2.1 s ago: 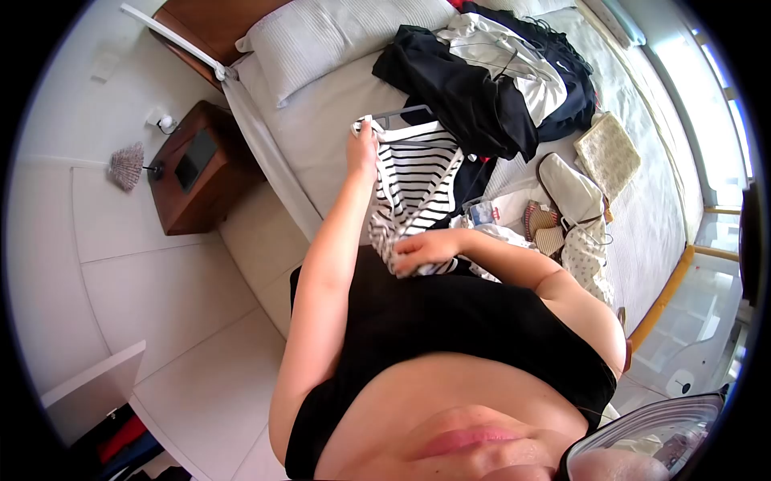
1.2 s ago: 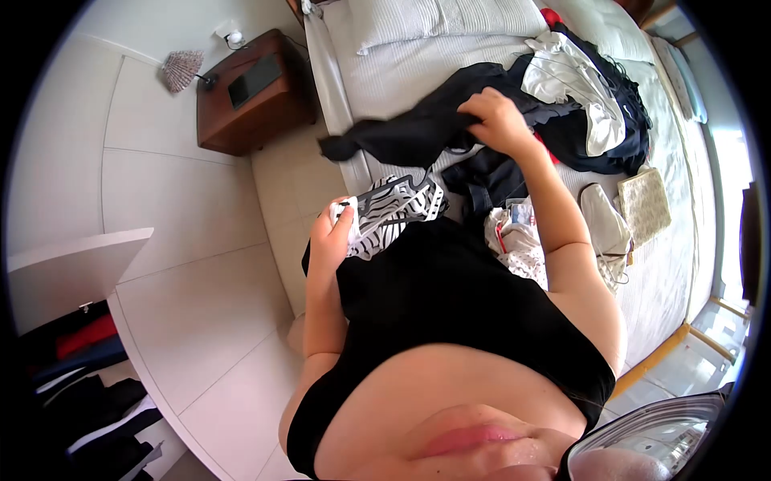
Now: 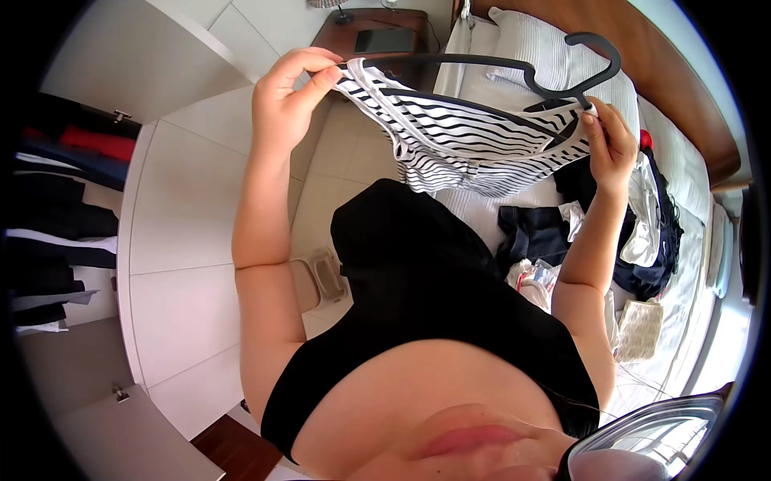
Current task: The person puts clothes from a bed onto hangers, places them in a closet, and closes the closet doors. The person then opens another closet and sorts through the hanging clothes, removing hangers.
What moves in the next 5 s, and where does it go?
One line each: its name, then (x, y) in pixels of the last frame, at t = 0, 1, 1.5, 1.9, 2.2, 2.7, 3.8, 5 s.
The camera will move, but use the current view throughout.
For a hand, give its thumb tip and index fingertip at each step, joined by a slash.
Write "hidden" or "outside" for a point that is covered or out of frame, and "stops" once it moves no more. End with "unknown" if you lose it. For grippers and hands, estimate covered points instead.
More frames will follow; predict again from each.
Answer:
black and white striped tank top: (464, 150) (445, 149) (475, 147) (460, 147) (466, 177) (436, 167) (350, 201) (235, 328)
gray plastic hanger: (524, 78) (474, 64) (458, 81) (406, 114) (408, 141) (403, 158) (266, 225) (193, 313)
black shorts on a hanger: (578, 178) (578, 178) (578, 178) (588, 138) (582, 142) (473, 197) (458, 93) (222, 219)
left hand: (333, 70)/(334, 69) (346, 69)/(341, 64) (449, 67)/(434, 16) (343, 61)/(361, 31) (361, 91)/(374, 62) (363, 108)/(375, 85) (186, 206)/(185, 167) (157, 278)/(137, 270)
right hand: (585, 112)/(587, 95) (561, 106)/(561, 92) (501, 124)/(518, 124) (596, 162)/(625, 163) (595, 182)/(604, 187) (507, 242)/(503, 229) (550, 147)/(552, 124) (273, 82)/(249, 72)

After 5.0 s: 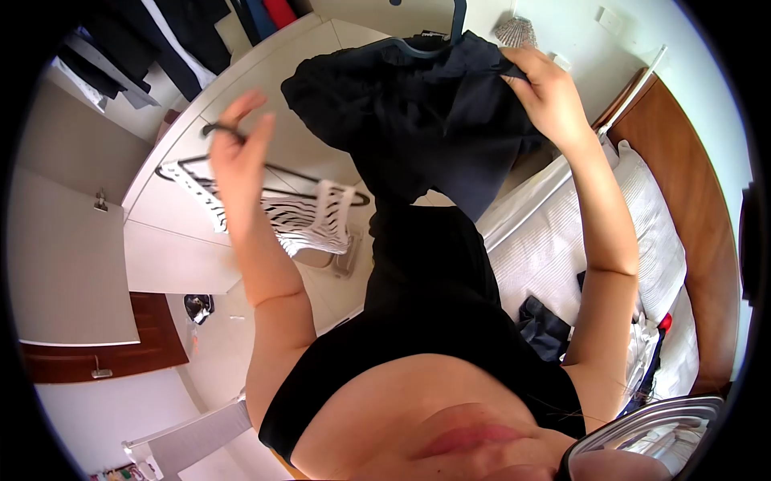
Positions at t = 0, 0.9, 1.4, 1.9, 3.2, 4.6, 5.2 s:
black and white striped tank top: (295, 219) (359, 208) (354, 200) (413, 182) (518, 238) (511, 235) (509, 237)
gray plastic hanger: (267, 174) (315, 172) (326, 142) (305, 102) hidden hidden hidden
black shorts on a hanger: (416, 120) (419, 144) (436, 125) (408, 112) (559, 212) (552, 207) (550, 204)
dark Nike sweatshirt on a hanger: (637, 399) (637, 399) (637, 399) (637, 399) (619, 409) (610, 401) (610, 401)
left hand: (268, 115)/(251, 94) (327, 114)/(318, 102) (320, 85)/(316, 68) (380, 48)/(390, 32) (507, 92)/(515, 112) (504, 95)/(515, 112) (495, 94)/(508, 108)
right hand: (508, 74)/(502, 52) (502, 120)/(500, 92) (516, 85)/(518, 69) (433, 107)/(433, 90) (597, 352)/(598, 354) (601, 407)/(599, 402) (591, 407)/(586, 408)

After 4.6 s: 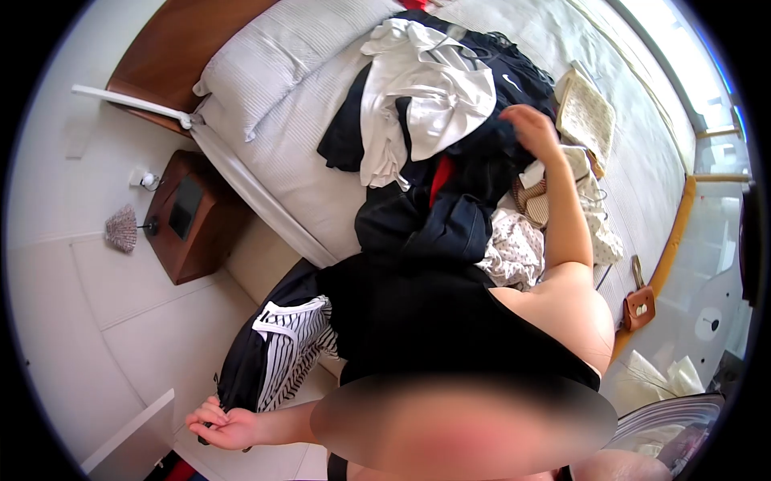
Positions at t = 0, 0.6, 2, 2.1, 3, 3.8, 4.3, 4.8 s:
black and white striped tank top: (293, 346) (295, 352) (262, 469) (267, 473) (266, 465) (306, 385) (333, 347) hidden
black shorts on a hanger: (247, 355) (245, 363) (220, 453) (223, 458) (226, 454) (240, 416) (240, 402) (239, 404)
white long-sleeved shirt on a hanger: (422, 94) (422, 94) (153, 340) (164, 343) (228, 363) (321, 298) (321, 293) (315, 317)
dark Nike sweatshirt on a hanger: (500, 96) (500, 96) (500, 96) (500, 96) (500, 96) (452, 99) (432, 114) (391, 169)
left hand: (190, 427)/(193, 412) (194, 434)/(195, 420) outside/(138, 445) outside/(148, 449) outside/(131, 443) (190, 474)/(186, 456) (186, 455)/(180, 434) (188, 456)/(184, 437)
right hand: (511, 111)/(503, 115) (510, 101)/(510, 104) (81, 184)/(85, 161) (113, 221)/(109, 203) (241, 381)/(232, 389) (454, 131)/(463, 84) (392, 167)/(386, 159) (413, 153)/(409, 145)

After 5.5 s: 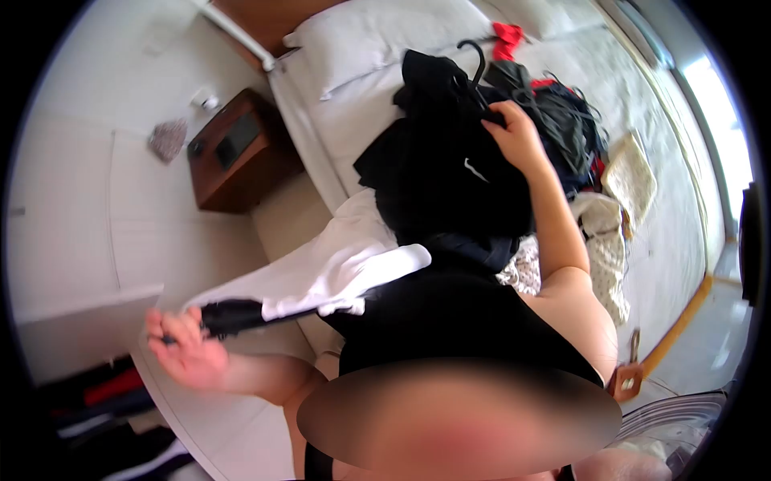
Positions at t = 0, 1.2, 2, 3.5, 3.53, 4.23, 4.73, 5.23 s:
black and white striped tank top: hidden (256, 458) outside hidden hidden hidden hidden hidden
gray plastic hanger: hidden (213, 421) outside hidden hidden hidden hidden hidden
black shorts on a hanger: (231, 316) (243, 421) outside hidden hidden hidden hidden hidden
white long-sleeved shirt on a hanger: (337, 265) (324, 284) (173, 421) hidden hidden hidden hidden hidden
dark Nike sweatshirt on a hanger: (452, 162) (339, 353) (164, 467) hidden hidden hidden hidden hidden
left hand: (152, 344)/(159, 312) (154, 443)/(135, 395) outside unknown
right hand: (486, 122)/(490, 108) (224, 358)/(204, 378) outside unknown

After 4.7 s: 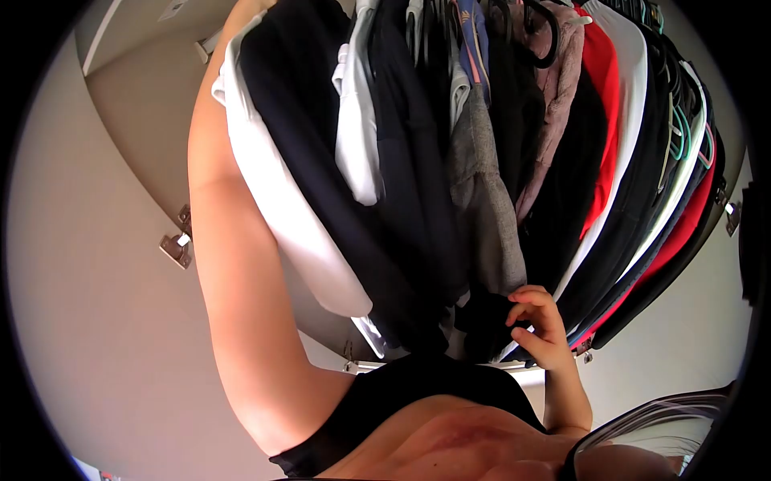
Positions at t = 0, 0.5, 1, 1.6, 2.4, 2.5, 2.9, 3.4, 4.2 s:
black and white striped tank top: hidden hidden hidden hidden (402, 285) (400, 287) (384, 279) (358, 320) (351, 333)
white long-sleeved shirt on a hanger: (337, 285) (364, 251) (384, 226) stops
dark Nike sweatshirt on a hanger: (351, 227) (403, 229) (436, 231) stops

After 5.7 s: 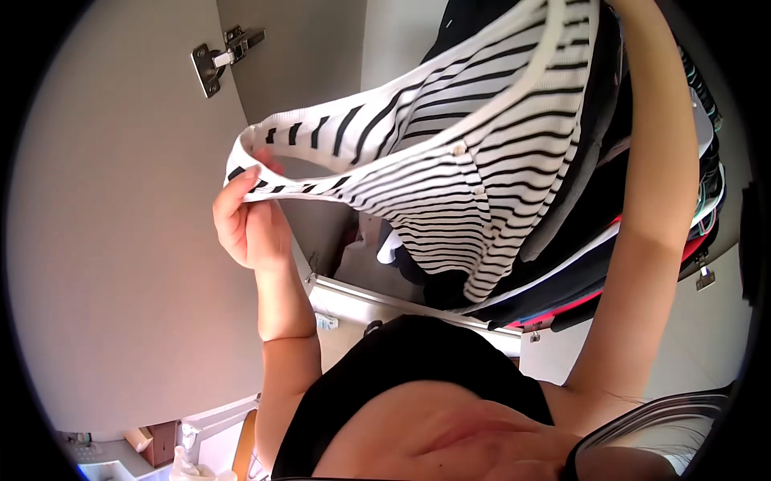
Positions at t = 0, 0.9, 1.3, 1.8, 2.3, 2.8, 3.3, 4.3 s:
black and white striped tank top: hidden (405, 275) (429, 269) (429, 256) (444, 279) (486, 304) (467, 303) (456, 290)
gray plastic hanger: hidden (502, 197) (502, 199) (524, 164) (476, 214) (438, 246) (293, 192) (269, 191)

